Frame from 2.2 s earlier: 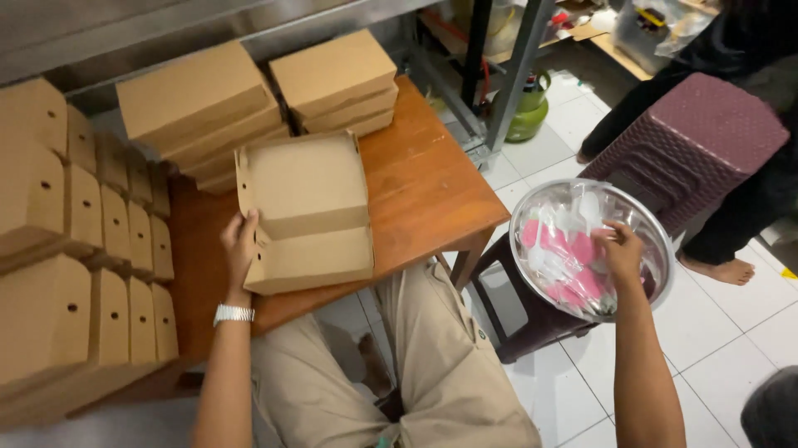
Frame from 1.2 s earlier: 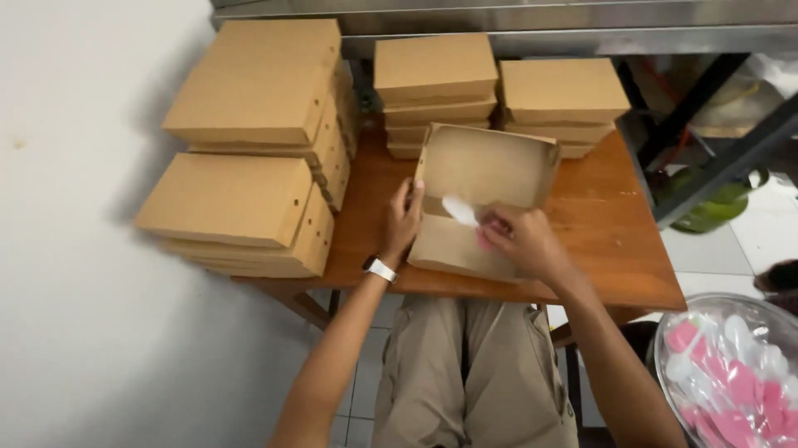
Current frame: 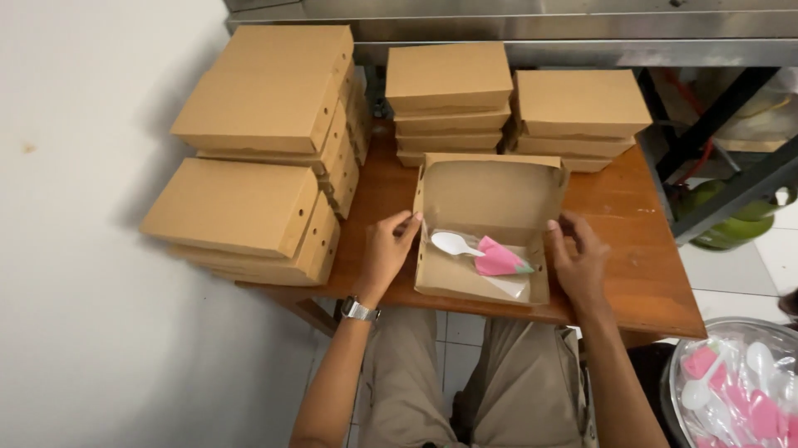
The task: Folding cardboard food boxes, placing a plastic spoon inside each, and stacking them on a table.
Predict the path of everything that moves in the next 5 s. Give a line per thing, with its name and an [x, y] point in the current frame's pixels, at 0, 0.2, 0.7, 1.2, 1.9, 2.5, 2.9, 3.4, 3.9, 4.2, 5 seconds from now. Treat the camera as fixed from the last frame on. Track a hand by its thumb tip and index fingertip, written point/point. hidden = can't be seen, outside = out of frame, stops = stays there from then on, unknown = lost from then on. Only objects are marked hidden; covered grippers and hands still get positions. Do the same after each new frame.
brown cardboard food box: [486, 230] [490, 234] [488, 251] [486, 260] [488, 297] [507, 295] [489, 278] [468, 242] [479, 242] [487, 244] [491, 249]
left hand: [423, 216]/[416, 217] [423, 221]/[417, 221] [422, 230]/[424, 213] [411, 245]/[425, 227] [517, 308]/[510, 242] [515, 285]/[513, 200] [498, 281]/[486, 200] [468, 241]/[460, 191] [456, 282]/[449, 200] [462, 287]/[454, 203] [477, 294]/[463, 206]
right hand: [549, 222]/[555, 215] [553, 228]/[560, 221] [557, 238]/[557, 227] [564, 261]/[544, 238] [526, 283]/[545, 241] [540, 244]/[547, 215] [552, 239]/[529, 233] [494, 344]/[479, 293] [504, 354]/[488, 317] [519, 343]/[502, 317] [519, 352]/[524, 267]

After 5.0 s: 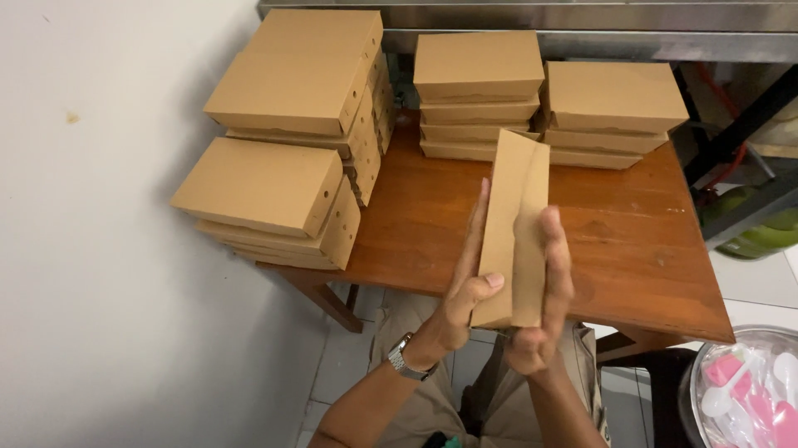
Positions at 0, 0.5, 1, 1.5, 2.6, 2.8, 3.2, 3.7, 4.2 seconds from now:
brown cardboard food box: [514, 229] [551, 234] [524, 226] [503, 210] [627, 67] [666, 55] [548, 201] [519, 169] [555, 163]
left hand: [498, 273]/[485, 187] [518, 266]/[531, 222] [469, 220]/[445, 182] [482, 222]/[458, 179] [474, 220]/[485, 222] [482, 226]/[482, 209] [517, 191]/[510, 146] [480, 190]/[482, 141] [498, 200]/[465, 153]
right hand: [538, 331]/[546, 248] [579, 232]/[567, 214] [587, 225]/[618, 206] [514, 257]/[557, 203] [663, 98]/[684, 65] [689, 106]/[717, 69] [569, 195]/[559, 152] [538, 208]/[555, 133] [559, 195]/[556, 157]

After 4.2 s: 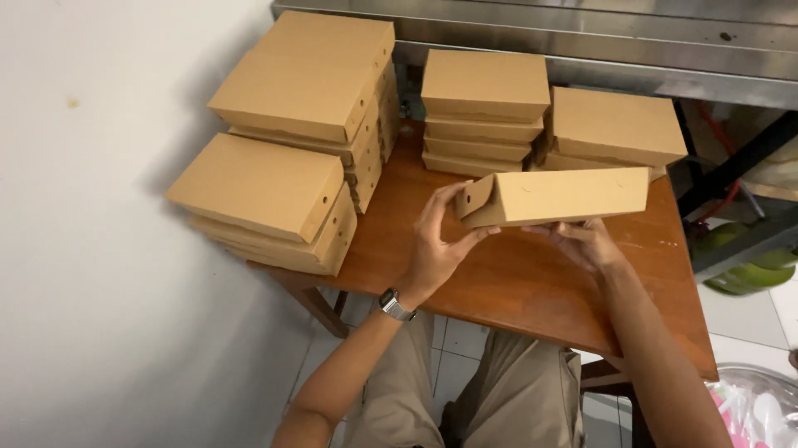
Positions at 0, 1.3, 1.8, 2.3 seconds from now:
brown cardboard food box: [555, 197] [503, 200] [495, 187] [483, 194]
left hand: [496, 231]/[467, 181] [453, 229]/[430, 205] [438, 212]/[427, 192] [434, 215]/[426, 202]
right hand: [557, 227]/[556, 188] [547, 220]/[572, 193] [586, 203]/[559, 179] [569, 232]/[539, 186]

